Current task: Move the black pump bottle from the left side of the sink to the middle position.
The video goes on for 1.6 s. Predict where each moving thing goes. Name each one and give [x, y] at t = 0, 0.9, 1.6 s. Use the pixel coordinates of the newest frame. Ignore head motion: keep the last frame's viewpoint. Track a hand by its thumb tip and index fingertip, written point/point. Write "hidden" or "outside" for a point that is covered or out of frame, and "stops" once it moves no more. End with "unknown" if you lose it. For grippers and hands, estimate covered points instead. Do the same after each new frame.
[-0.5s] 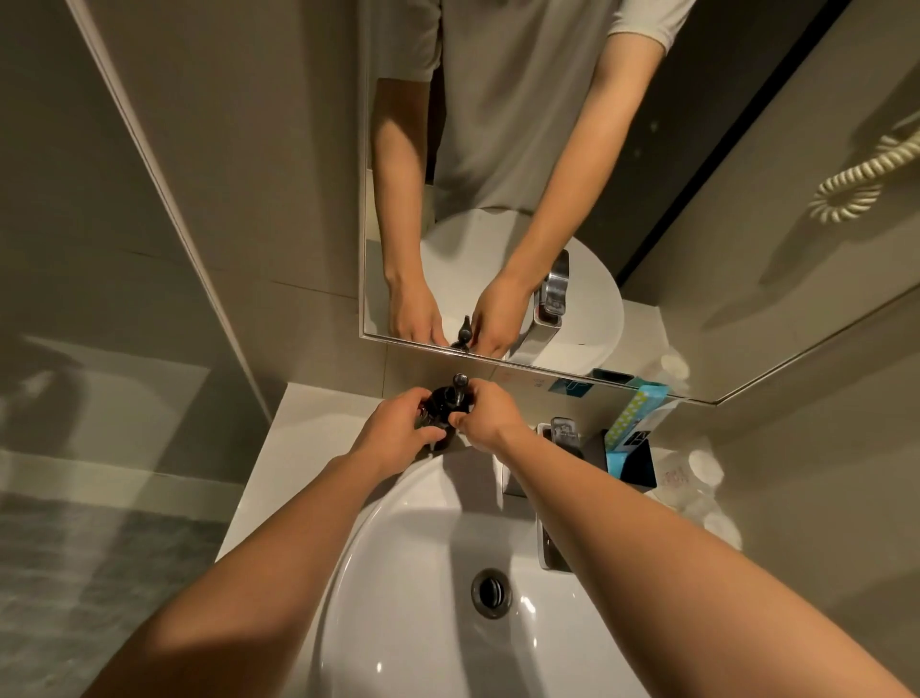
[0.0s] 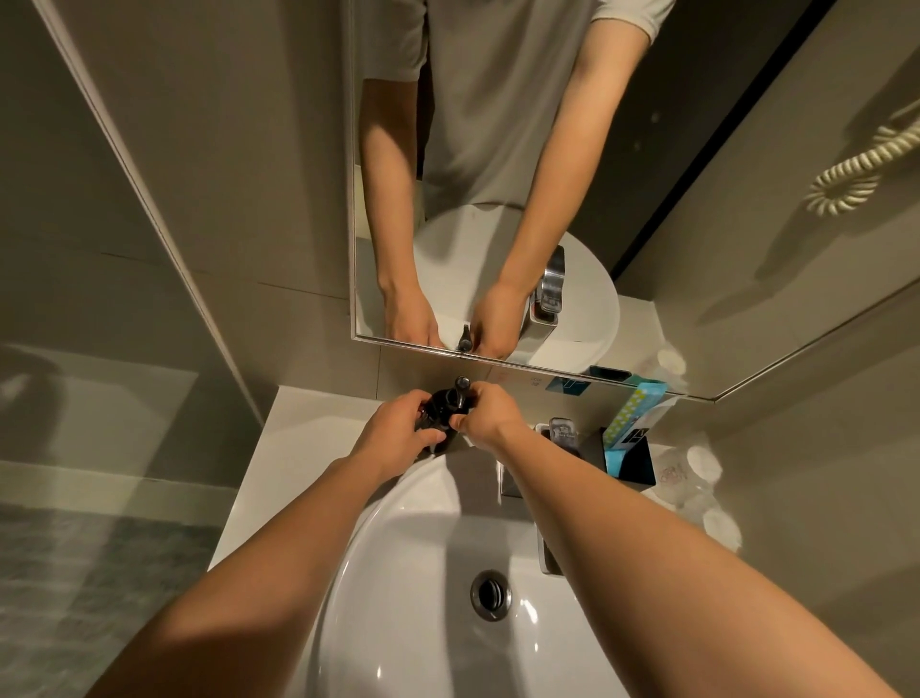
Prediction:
left hand: [440, 432]/[433, 400] [443, 429]/[430, 396] [438, 437]/[412, 387]
right hand: [452, 420]/[458, 401] [450, 416]/[458, 395] [463, 429]/[478, 397]

